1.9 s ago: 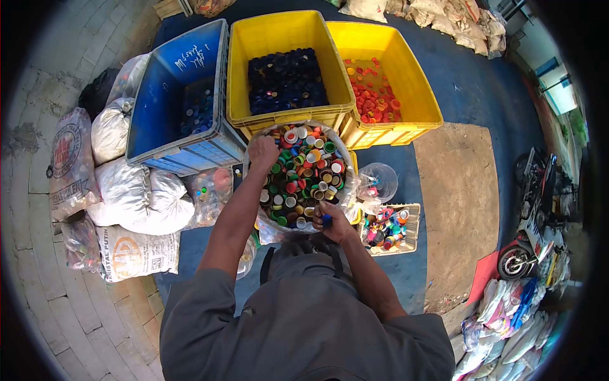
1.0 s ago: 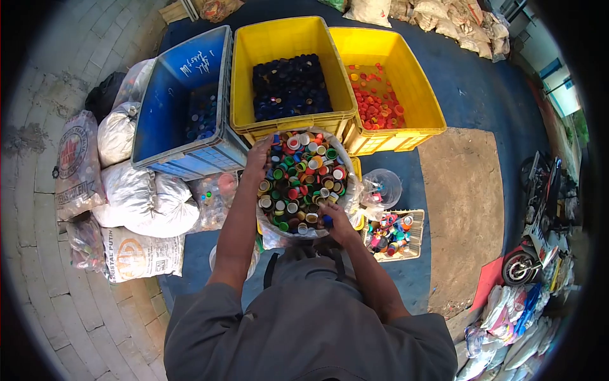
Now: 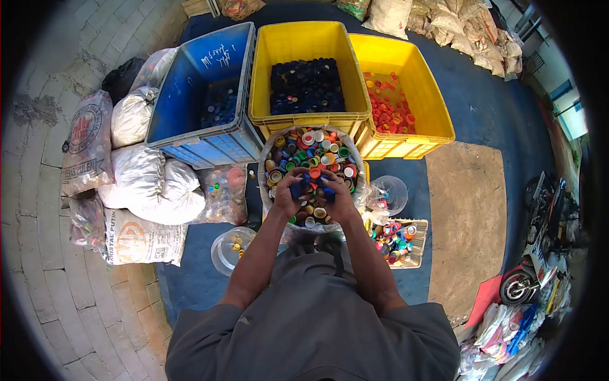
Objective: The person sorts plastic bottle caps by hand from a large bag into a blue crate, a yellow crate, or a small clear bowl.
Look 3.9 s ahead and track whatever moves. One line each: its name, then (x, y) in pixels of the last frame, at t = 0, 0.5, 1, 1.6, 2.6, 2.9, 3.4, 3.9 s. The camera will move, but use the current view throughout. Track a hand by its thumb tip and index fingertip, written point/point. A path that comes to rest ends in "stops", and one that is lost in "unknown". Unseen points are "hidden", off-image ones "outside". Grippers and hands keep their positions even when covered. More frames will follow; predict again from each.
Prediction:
bunch of dark blue bottle caps: (328, 191) (326, 181) (322, 194) (322, 194) (329, 187) (317, 180) (331, 185) (329, 195)
bunch of dark blue bottle caps: (298, 188) (300, 196) (302, 191) (295, 190) (295, 197) (293, 197) (284, 186) (275, 183)
left hand: (298, 174)/(304, 169) (302, 177)/(306, 182) (318, 189)/(319, 182) (311, 195)/(312, 187) (300, 176)/(306, 181) (298, 178)/(306, 181) (275, 173)/(283, 172) (264, 175)/(273, 169)
right hand: (325, 178)/(319, 171) (321, 185)/(320, 174) (319, 190)/(319, 173) (313, 198)/(313, 183) (318, 187)/(319, 177) (314, 180)/(311, 181) (337, 166)/(328, 172) (325, 182)/(321, 178)

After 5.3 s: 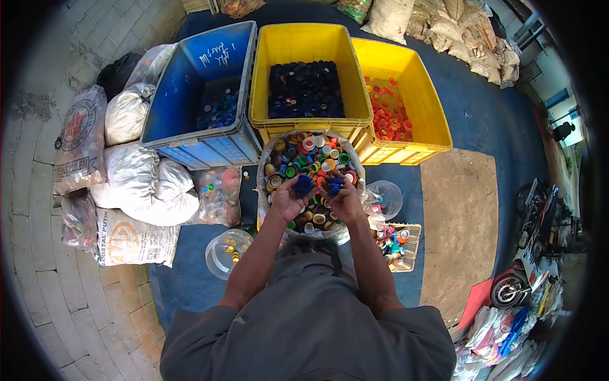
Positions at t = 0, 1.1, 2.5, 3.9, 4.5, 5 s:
bunch of red bottle caps: hidden hidden hidden hidden (316, 196) (345, 199)
left hand: (295, 177)/(305, 177) (291, 146)/(291, 141) (302, 196)/(298, 199) (282, 198)/(290, 197) (308, 188)/(312, 195) (308, 189)/(306, 189)
right hand: (336, 198)/(333, 172) (328, 156)/(328, 148) (346, 185)/(356, 188) (321, 184)/(325, 181) (314, 204)/(316, 192) (348, 183)/(343, 187)

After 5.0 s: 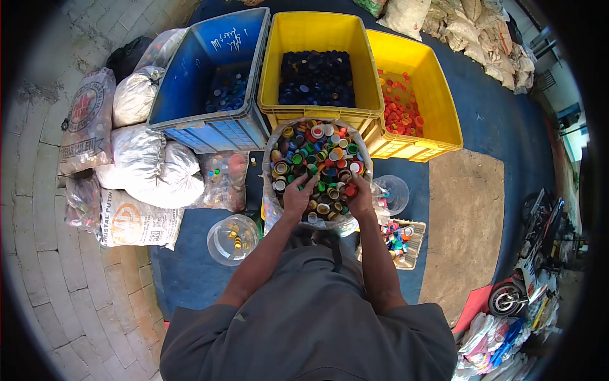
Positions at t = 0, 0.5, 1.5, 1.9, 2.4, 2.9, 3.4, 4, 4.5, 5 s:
bunch of red bottle caps: hidden hidden hidden hidden hidden hidden (317, 171) (290, 169) (270, 192) (269, 184)
bunch of red bottle caps: (351, 190) (351, 193) (351, 199) (347, 194) (347, 195) (350, 202) (341, 201) (338, 189) (336, 178) (338, 195)
left hand: (314, 178)/(312, 177) (303, 187)/(304, 195) (318, 167)/(314, 163) (321, 168)/(317, 161) (319, 167)/(313, 165) (320, 170)/(313, 164) (324, 175)/(315, 170) (286, 166)/(285, 165) (266, 173)/(270, 183) (274, 157)/(268, 162)
right hand: (355, 173)/(350, 178) (328, 164)/(331, 161) (356, 196)/(346, 183) (339, 192)/(343, 184) (348, 186)/(341, 183) (352, 189)/(346, 190) (339, 189)/(337, 192) (318, 179)/(324, 179) (336, 171)/(333, 172) (343, 176)/(339, 186)

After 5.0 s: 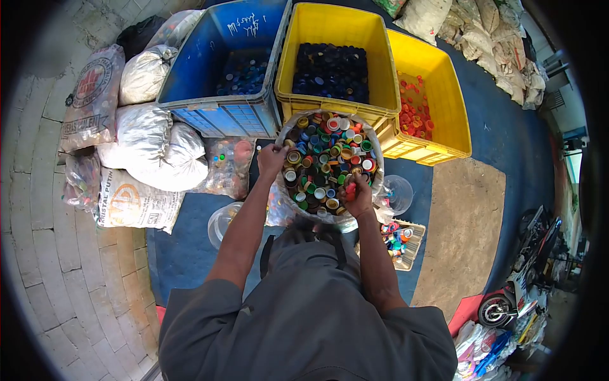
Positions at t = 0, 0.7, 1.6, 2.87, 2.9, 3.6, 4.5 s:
bunch of red bottle caps: (282, 174) (281, 163) (275, 194) hidden hidden (316, 171) (334, 184)
bunch of red bottle caps: (350, 190) (340, 188) hidden (356, 197) (356, 197) (344, 189) (364, 189)
left hand: (288, 147)/(281, 151) (281, 151)/(282, 157) (273, 176)/(280, 176) (314, 159)/(307, 156) (315, 159)/(307, 156) (322, 161)/(320, 164) (343, 164)/(350, 170)
right hand: (357, 172)/(352, 182) (343, 168)/(341, 175) (316, 164)/(309, 160) (360, 190)/(356, 185) (361, 190)/(356, 185) (346, 170)/(338, 168) (373, 169)/(358, 171)

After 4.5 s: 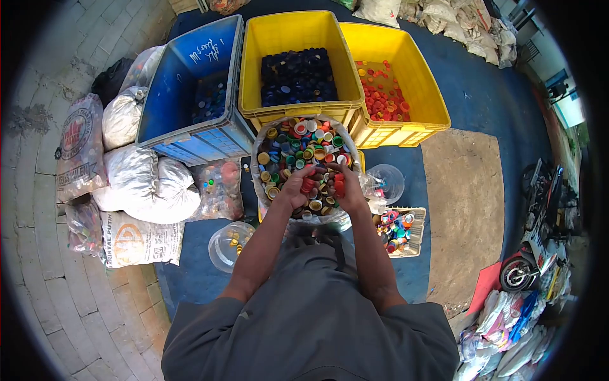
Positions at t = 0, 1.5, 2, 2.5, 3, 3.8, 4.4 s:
bunch of gold bottle caps: hidden hidden hidden hidden hidden (250, 189) (265, 157)
bunch of gold bottle caps: hidden hidden hidden hidden (301, 189) (303, 172) (318, 187)
left hand: (312, 165)/(321, 168) (345, 84)/(351, 84) (250, 184)/(255, 186) (276, 200)/(268, 184) (291, 192)/(292, 197) (243, 176)/(247, 180) (271, 163)/(262, 149)
right hand: (343, 162)/(329, 168) (407, 118)/(406, 111) (337, 181)/(339, 176) (300, 195)/(300, 187) (300, 199)/(302, 179) (301, 177)/(303, 165) (321, 178)/(309, 173)

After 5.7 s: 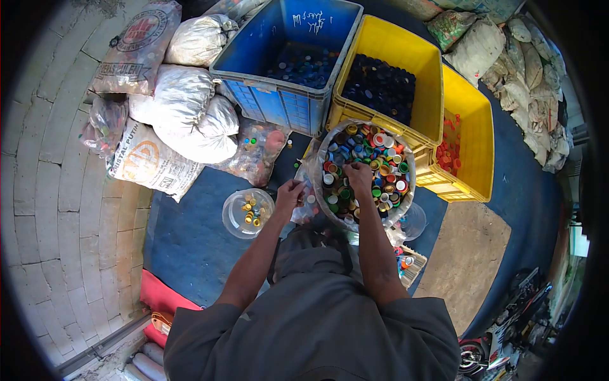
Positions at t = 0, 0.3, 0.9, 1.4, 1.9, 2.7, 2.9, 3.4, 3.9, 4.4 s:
bunch of gold bottle caps: hidden (332, 164) (323, 173) (321, 195) (352, 176) (366, 167) (370, 165) (305, 194) (245, 236) hidden
bunch of gold bottle caps: hidden (377, 189) (389, 196) (390, 190) (392, 183) (392, 224) (394, 217) (334, 197) (259, 222) hidden
left hand: (305, 185)/(305, 187) (335, 167)/(332, 158) (326, 165)/(329, 162) (322, 178)/(328, 180) (357, 173)/(355, 174) (385, 150)/(382, 146) (377, 151)/(383, 155) (297, 195)/(307, 181) (243, 240)/(241, 225) (219, 235)/(234, 231)
right hand: (345, 166)/(347, 169) (382, 175)/(377, 177) (384, 193)/(386, 193) (383, 163)/(385, 155) (395, 178)/(392, 172) (400, 218)/(395, 212) (402, 216)/(396, 201) (339, 211)/(330, 183) (264, 229)/(254, 217) (259, 226)/(257, 219)

